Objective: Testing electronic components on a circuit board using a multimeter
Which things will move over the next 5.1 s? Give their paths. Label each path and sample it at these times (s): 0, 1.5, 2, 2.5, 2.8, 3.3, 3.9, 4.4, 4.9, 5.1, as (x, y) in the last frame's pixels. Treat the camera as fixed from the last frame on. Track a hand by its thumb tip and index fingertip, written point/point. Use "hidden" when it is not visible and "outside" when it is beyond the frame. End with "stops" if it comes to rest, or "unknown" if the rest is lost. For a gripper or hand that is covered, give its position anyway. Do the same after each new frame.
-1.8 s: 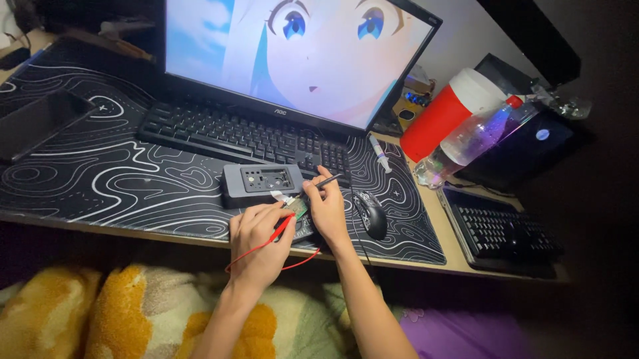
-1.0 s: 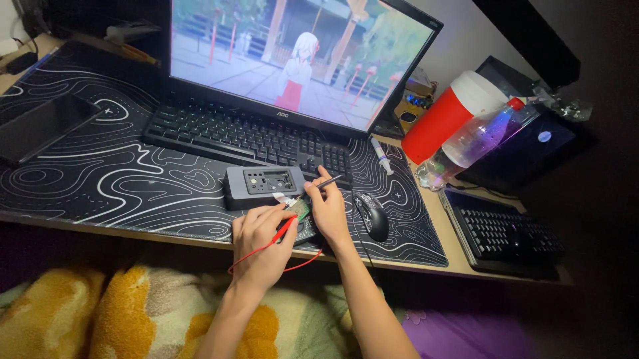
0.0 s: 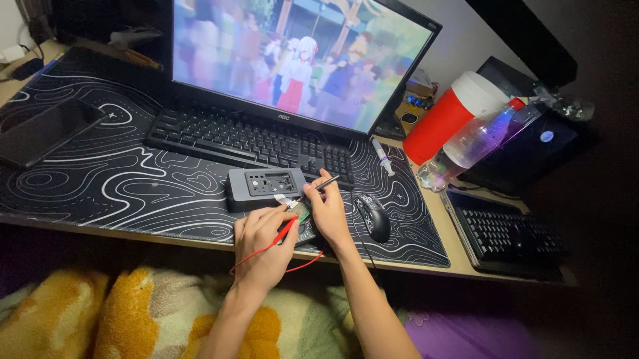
right hand: (304, 185)/(310, 192) (301, 188)/(305, 174) (301, 188)/(308, 169) stops

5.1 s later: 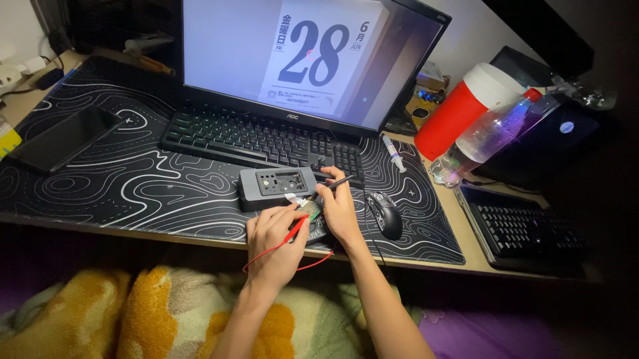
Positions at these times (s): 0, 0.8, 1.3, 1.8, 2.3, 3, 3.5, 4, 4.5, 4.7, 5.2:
red multimeter probe: (296, 229) (288, 228) (285, 226) (283, 225) (284, 225) (281, 224) (282, 225) (280, 223) (296, 225) (300, 228) (312, 230)
black multimeter probe: (335, 184) (370, 165) (439, 168) (460, 212) (551, 331) outside outside outside hidden hidden hidden
small green circuit board: (312, 209) (309, 209) (309, 210) (308, 211) (310, 212) (309, 212) (308, 213) (306, 210) (319, 210) (323, 212) (334, 214)
green and orange floral blanket: (202, 319) (202, 319) (202, 319) (202, 319) (202, 319) (202, 319) (327, 340) (320, 331) (314, 330) stops
left hand: (307, 222)/(306, 217) (302, 220)/(303, 216) (302, 219)/(303, 215) (301, 221)/(300, 216) (300, 222)/(302, 215) (299, 221)/(300, 214) (298, 222)/(299, 215) (298, 220)/(299, 214) (310, 220)/(311, 214) (315, 223)/(316, 217) (329, 227)/(329, 220)
right hand: (320, 185)/(322, 171) (320, 187)/(322, 171) (316, 186)/(320, 170) (314, 185)/(318, 173) (362, 233)/(362, 231) outside outside outside (419, 349)/(416, 333) (384, 305)/(398, 300) (382, 300)/(397, 302)

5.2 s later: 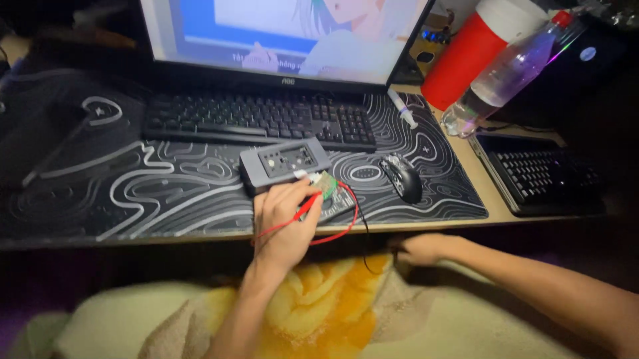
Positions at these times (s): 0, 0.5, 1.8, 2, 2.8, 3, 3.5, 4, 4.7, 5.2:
red multimeter probe: (305, 207) (268, 204) (259, 204) (248, 206) (243, 208) (244, 208) (245, 208) stops
black multimeter probe: hidden hidden (262, 184) (266, 184) (303, 171) (299, 163) (294, 164) (306, 170) (312, 165) (310, 162)
small green circuit board: (324, 185) (292, 183) (281, 186) (275, 192) (276, 194) (274, 195) (277, 195) stops
left hand: (321, 201)/(320, 194) (285, 196)/(287, 190) (276, 196)/(275, 191) (269, 198)/(270, 195) (265, 203)/(269, 197) (265, 202)/(268, 196) (264, 203)/(270, 199) (263, 202)/(269, 198) (270, 200)/(275, 196) (270, 199)/(274, 196)
right hand: (388, 258)/(402, 257) (489, 249)/(494, 250) (303, 222)/(283, 173) (295, 225)/(276, 175) (289, 185)/(279, 163) (289, 165)/(283, 172) (290, 171)/(287, 173) (292, 182)/(289, 179) (293, 180)/(292, 180) (295, 176)/(295, 177)

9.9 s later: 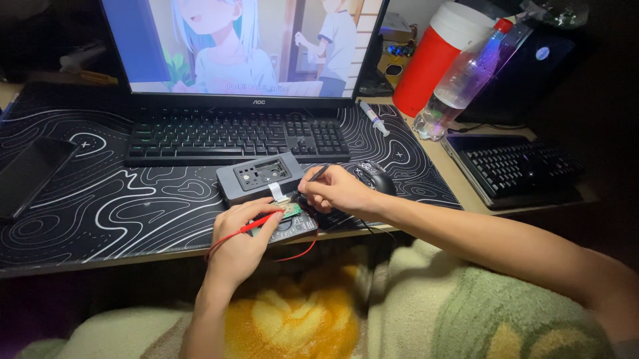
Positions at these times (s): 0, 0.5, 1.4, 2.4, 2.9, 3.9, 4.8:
black multimeter probe: (313, 178) (306, 181) (307, 181) (305, 195) stops
right hand: (302, 188)/(302, 192) (296, 191)/(294, 191) (294, 193)/(291, 192) (304, 199)/(294, 197) stops

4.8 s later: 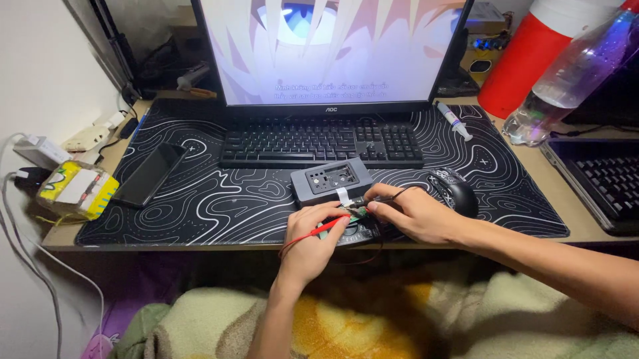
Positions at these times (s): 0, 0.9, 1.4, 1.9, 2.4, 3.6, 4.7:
black multimeter probe: (373, 200) (384, 195) (385, 196) (400, 188) (403, 155) (402, 163) (375, 190)
right hand: (372, 207)/(364, 207) (380, 198)/(378, 208) (383, 199)/(380, 208) (391, 192)/(385, 200) (396, 158)/(392, 157) (390, 164)/(387, 176) (371, 192)/(373, 211)

